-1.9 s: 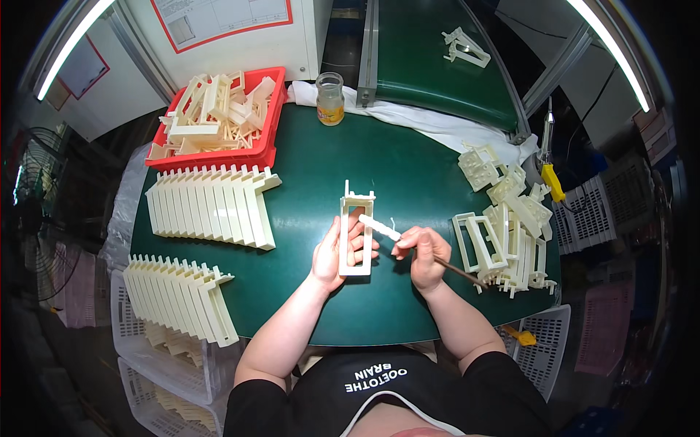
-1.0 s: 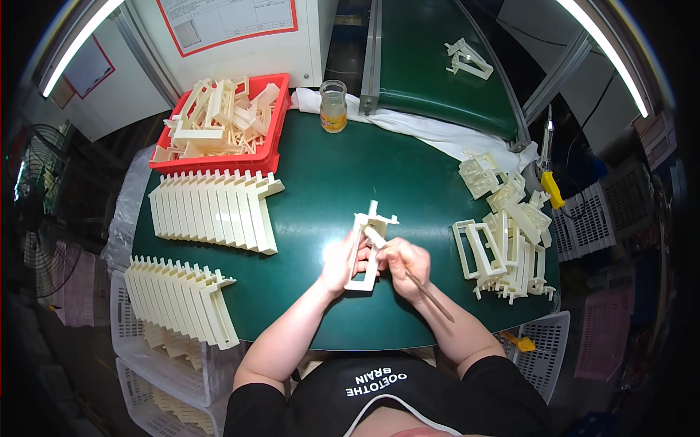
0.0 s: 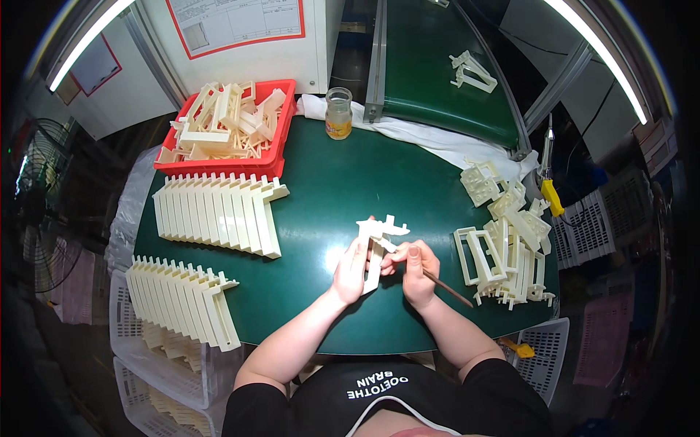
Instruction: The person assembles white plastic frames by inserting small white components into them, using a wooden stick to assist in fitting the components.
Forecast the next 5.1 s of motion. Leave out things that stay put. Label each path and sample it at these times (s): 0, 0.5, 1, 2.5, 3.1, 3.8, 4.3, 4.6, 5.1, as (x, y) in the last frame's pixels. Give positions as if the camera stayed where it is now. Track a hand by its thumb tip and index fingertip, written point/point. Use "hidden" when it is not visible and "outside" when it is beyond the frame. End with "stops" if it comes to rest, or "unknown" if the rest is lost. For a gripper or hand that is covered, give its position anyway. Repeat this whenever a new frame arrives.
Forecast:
wooden stick with white wrapped tip: (423, 271) (413, 271) (409, 295) (434, 261) (440, 275) (435, 273) (435, 267) stops
white plastic frame: (375, 251) (347, 234) (362, 238) (358, 242) (357, 243) (355, 241) (346, 234) (344, 239) (350, 242)
left hand: (361, 243)/(370, 223) (344, 234)/(339, 209) (378, 258)/(354, 228) (362, 258)/(377, 239) (362, 256)/(369, 231) (361, 250)/(361, 226) (352, 238)/(329, 204) (321, 225)/(342, 210) (328, 225)/(352, 216)
right hand: (414, 249)/(399, 258) (384, 253)/(380, 271) (392, 284)/(383, 279) (429, 236)/(417, 249) (434, 253)/(415, 274) (424, 251)/(410, 276) (428, 243)/(413, 265) stops

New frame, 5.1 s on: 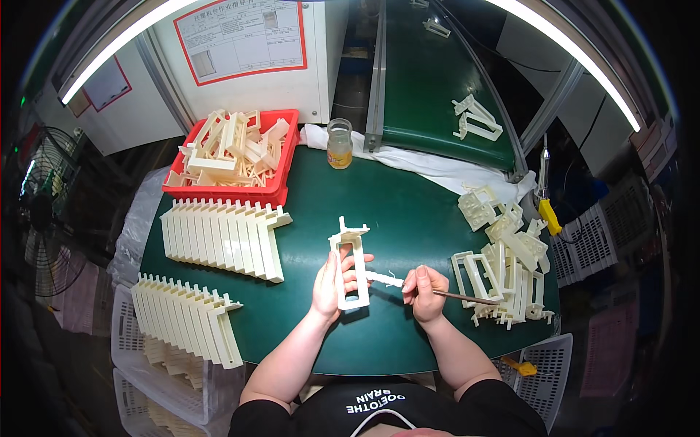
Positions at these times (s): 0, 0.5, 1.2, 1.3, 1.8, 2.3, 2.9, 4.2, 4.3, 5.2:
wooden stick with white wrapped tip: (431, 291) (431, 289) (428, 287) (427, 288) (437, 265) (435, 270) (431, 268) (419, 279) (438, 252) (417, 222)
white plastic frame: (350, 268) (352, 267) (351, 266) (351, 267) (350, 261) (350, 265) (364, 265) (144, 300) (138, 303) (138, 303)
white plastic frame: (483, 111) (483, 111) (483, 111) (483, 111) (483, 111) (483, 111) (483, 111) (483, 111) (483, 111) (407, 235)
left hand: (329, 252)/(353, 243) (332, 252)/(355, 244) (332, 251)/(355, 247) (332, 252)/(354, 247) (330, 248)/(351, 240) (330, 250)/(358, 243) (347, 243)/(367, 247) (137, 298)/(121, 284) (148, 304)/(135, 280) (380, 295)/(348, 236)
right hand: (421, 268)/(408, 290) (420, 266)/(408, 289) (416, 264)/(405, 285) (418, 266)/(406, 286) (438, 244)/(424, 258) (443, 250)/(424, 264) (429, 245)/(415, 259) (396, 269)/(394, 275) (414, 241)/(407, 243) (389, 221)/(379, 208)

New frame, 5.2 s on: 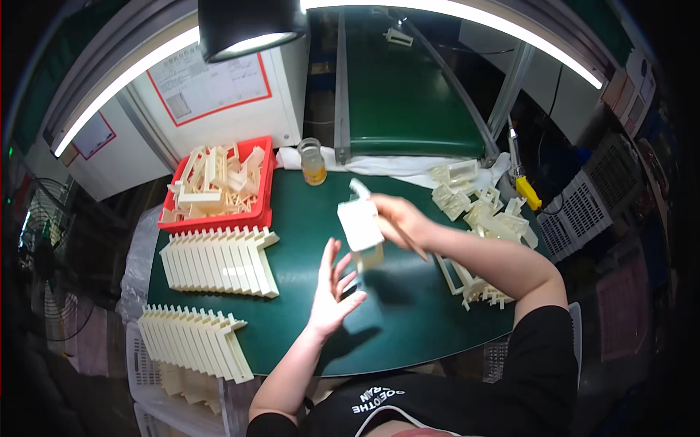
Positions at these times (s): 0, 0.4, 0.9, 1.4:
wooden stick with white wrapped tip: (390, 221) (389, 272) (406, 257) (388, 300)
white plastic frame: (362, 231) (340, 276) (336, 274) (342, 280)
left hand: (365, 292)/(330, 244) (361, 281)/(336, 251) (318, 264)/(347, 253) (325, 267)/(351, 258)
right hand: (364, 224)/(353, 214) (371, 266)/(371, 263) (396, 251)/(391, 241) (363, 294)/(365, 296)

